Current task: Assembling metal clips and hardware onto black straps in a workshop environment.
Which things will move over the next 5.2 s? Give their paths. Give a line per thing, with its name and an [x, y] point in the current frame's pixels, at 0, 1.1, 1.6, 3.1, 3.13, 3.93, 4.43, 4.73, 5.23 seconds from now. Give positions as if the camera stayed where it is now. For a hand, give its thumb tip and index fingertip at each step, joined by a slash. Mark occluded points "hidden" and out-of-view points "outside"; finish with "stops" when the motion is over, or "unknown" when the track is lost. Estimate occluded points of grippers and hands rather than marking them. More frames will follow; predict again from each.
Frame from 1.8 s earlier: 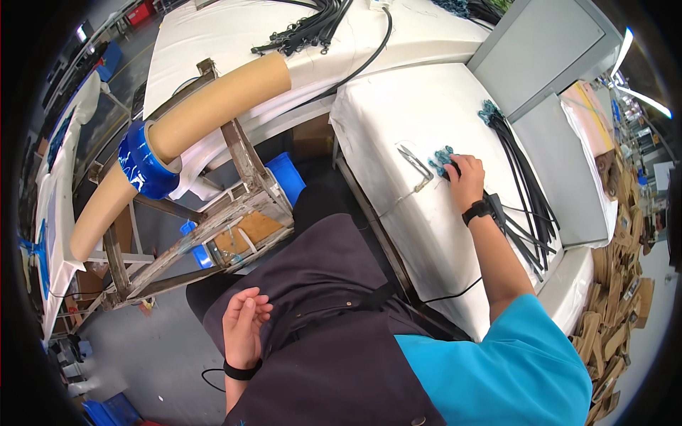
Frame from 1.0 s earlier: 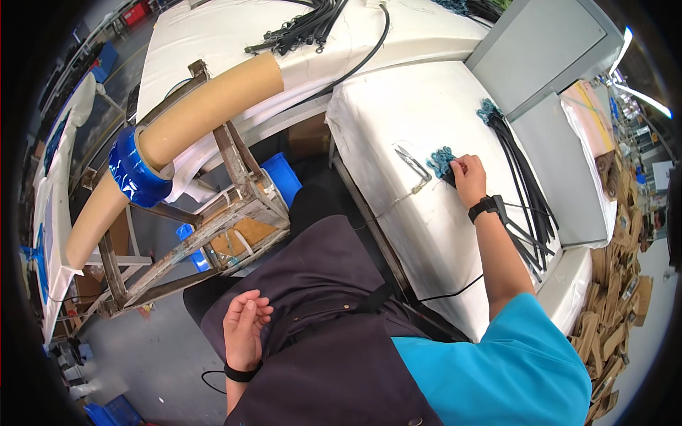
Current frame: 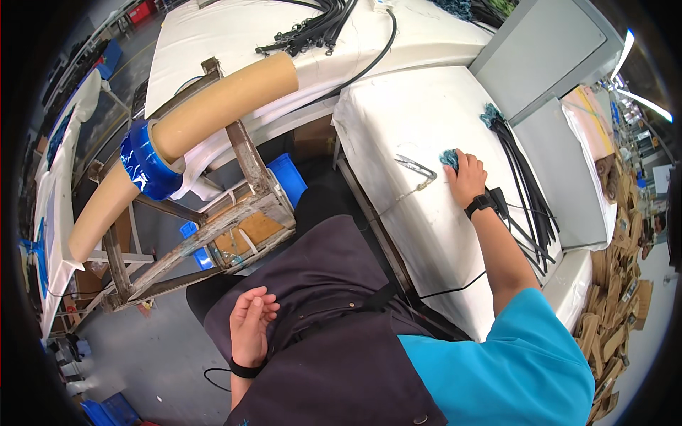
black strap with metal clip: hidden [339, 19] outside [273, 335] [274, 335] [294, 333] [287, 323] [284, 320] [276, 296]
bundle of black straps with blue-wrapped ends: [505, 215] hidden hidden [408, 251] stops
left hand: [255, 298]/[262, 290] [253, 298]/[259, 291] [246, 291]/[252, 285] [268, 355]/[266, 327] [271, 357]/[268, 329] [276, 347]/[275, 330] [264, 329]/[267, 322] [257, 321]/[263, 329] [209, 257]/[194, 244]
right hand: [449, 169]/[459, 150] [344, 53]/[332, 41] outside [278, 332]/[286, 346] [279, 332]/[289, 346] [302, 332]/[317, 341] [284, 334]/[272, 314] [284, 329]/[272, 313] [272, 311]/[267, 292]

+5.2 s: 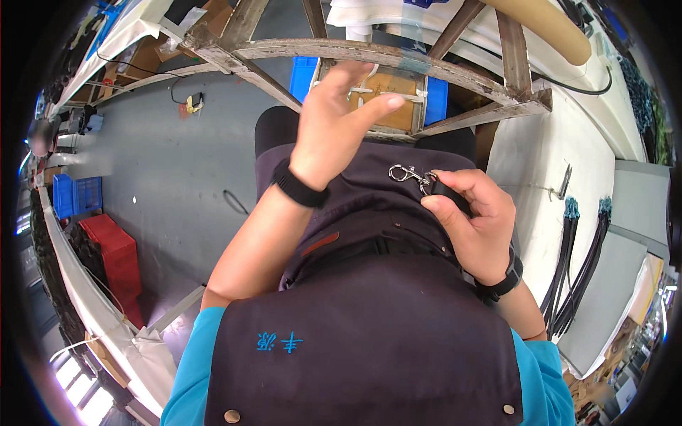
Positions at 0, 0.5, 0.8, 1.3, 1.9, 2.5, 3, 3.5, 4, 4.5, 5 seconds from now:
black strap with metal clip: [444, 191] [421, 160] [419, 167] [413, 176] [413, 196] [419, 195] [419, 190] [423, 192] [433, 198] [431, 187] [421, 176]
strip of translucent blue film: hidden hidden [405, 137] [404, 141] [399, 144] [409, 136] [414, 133] [418, 148] [417, 146] [421, 134] [401, 134]
left hand: [390, 92]/[374, 66] [390, 174]/[394, 160] [381, 185]/[371, 166] [376, 202]/[383, 186] [395, 188]/[383, 175] [405, 164]/[408, 149] [407, 165]/[408, 162] [403, 182]/[405, 176] [412, 165]/[413, 167] [413, 163]/[415, 162] [400, 182]/[397, 161]
right hand: [424, 201]/[435, 178] [416, 173]/[423, 147] [412, 180]/[418, 149] [413, 187]/[416, 157] [408, 208]/[410, 186] [413, 208]/[420, 186] [418, 205]/[425, 186] [423, 182]/[437, 194] [422, 209]/[431, 182] [441, 188]/[446, 192] [422, 179]/[421, 153]

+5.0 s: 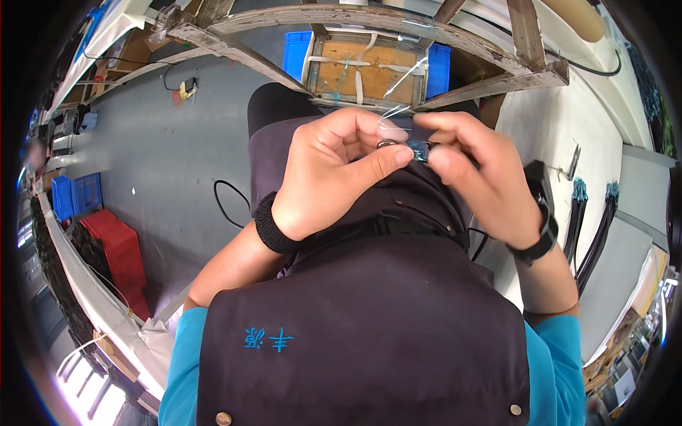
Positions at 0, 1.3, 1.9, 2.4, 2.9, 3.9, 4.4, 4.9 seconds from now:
black strap with metal clip: [424, 151] [431, 155] [417, 165] [390, 170] [409, 168] [416, 183] [416, 183] [452, 186]
metal thread snips: [574, 162] [574, 162] [574, 162] [574, 162] [571, 147] hidden hidden [576, 169]
strip of translucent blue film: [400, 104] [400, 117] [403, 123] [361, 122] hidden hidden hidden hidden
left hand: [400, 158]/[395, 134] [391, 159]/[397, 128] [393, 179]/[400, 145] [349, 148]/[355, 144] [368, 152]/[372, 138] [374, 164]/[382, 151] [384, 161]/[388, 149] [429, 173]/[432, 149]
right hand: [425, 155]/[423, 125] [430, 167]/[430, 138] [419, 170]/[431, 181] [485, 136]/[493, 116] [564, 159]/[566, 157] [524, 139]/[509, 143] [565, 150]/[578, 143] [452, 195]/[453, 174]

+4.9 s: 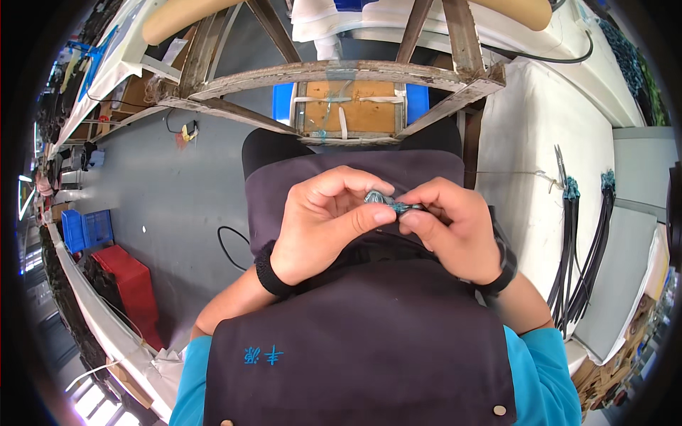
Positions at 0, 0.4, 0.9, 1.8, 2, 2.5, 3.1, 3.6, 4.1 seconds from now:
black strap with metal clip: [405, 208] [412, 220] [522, 220] [573, 205] [570, 202] hidden hidden hidden hidden
left hand: [377, 200]/[380, 178] [374, 198]/[390, 181] [350, 175]/[363, 165] [347, 181]/[355, 172] [353, 182]/[361, 176] [362, 181]/[368, 174] [349, 177]/[355, 170] [347, 170]/[352, 163] [345, 158]/[350, 153]
right hand: [410, 216]/[408, 197] [425, 203]/[391, 223] [523, 234]/[518, 208] [575, 201]/[579, 200] [570, 198]/[579, 193] [580, 176]/[595, 163] outside outside unknown

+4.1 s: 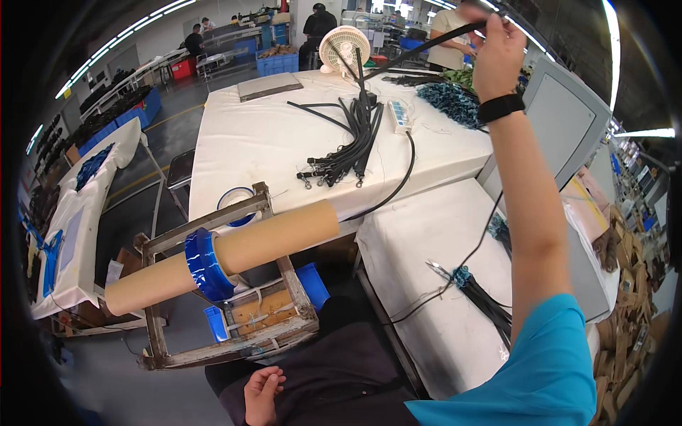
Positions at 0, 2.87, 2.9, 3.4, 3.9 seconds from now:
black strap with metal clip: [453, 34] [541, 191] [544, 192] [519, 230] [307, 412]
left hand: [274, 375]/[276, 369] [278, 381]/[280, 374] [281, 379]/[283, 372] [292, 379]/[294, 370] [273, 421]/[303, 388]
right hand: [494, 18]/[491, 18] [567, 153]/[562, 152] [569, 157]/[564, 157] [528, 208]/[518, 203] [316, 421]/[308, 419]

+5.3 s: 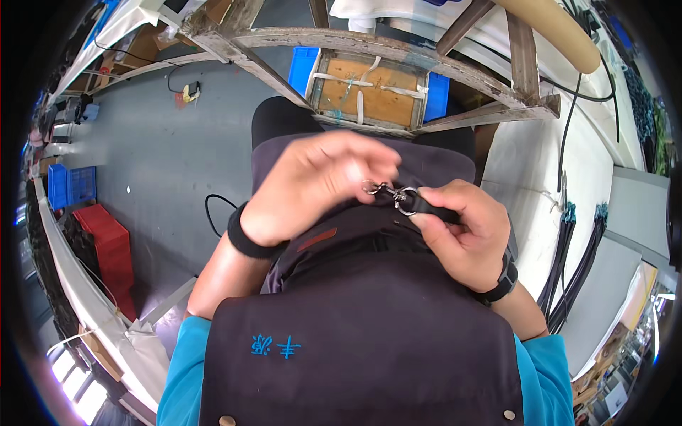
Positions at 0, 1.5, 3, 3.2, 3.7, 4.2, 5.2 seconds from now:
black strap with metal clip: [428, 208] [417, 165] [417, 187] [415, 190] [429, 210] [426, 186] [428, 193]
strip of translucent blue film: hidden [400, 143] [414, 137] [418, 141] [423, 140] [420, 135] [421, 131]
left hand: [373, 168]/[386, 159] [381, 191]/[386, 179] [404, 186]/[407, 169] [402, 184]/[401, 173] [421, 164]/[421, 168] [408, 177]/[413, 161] [401, 163]/[408, 159]
right hand: [415, 220]/[424, 199] [414, 178]/[419, 156] [424, 178]/[434, 187] [421, 188]/[429, 192] [423, 223]/[427, 197] [435, 185]/[448, 191] [434, 205]/[440, 195]

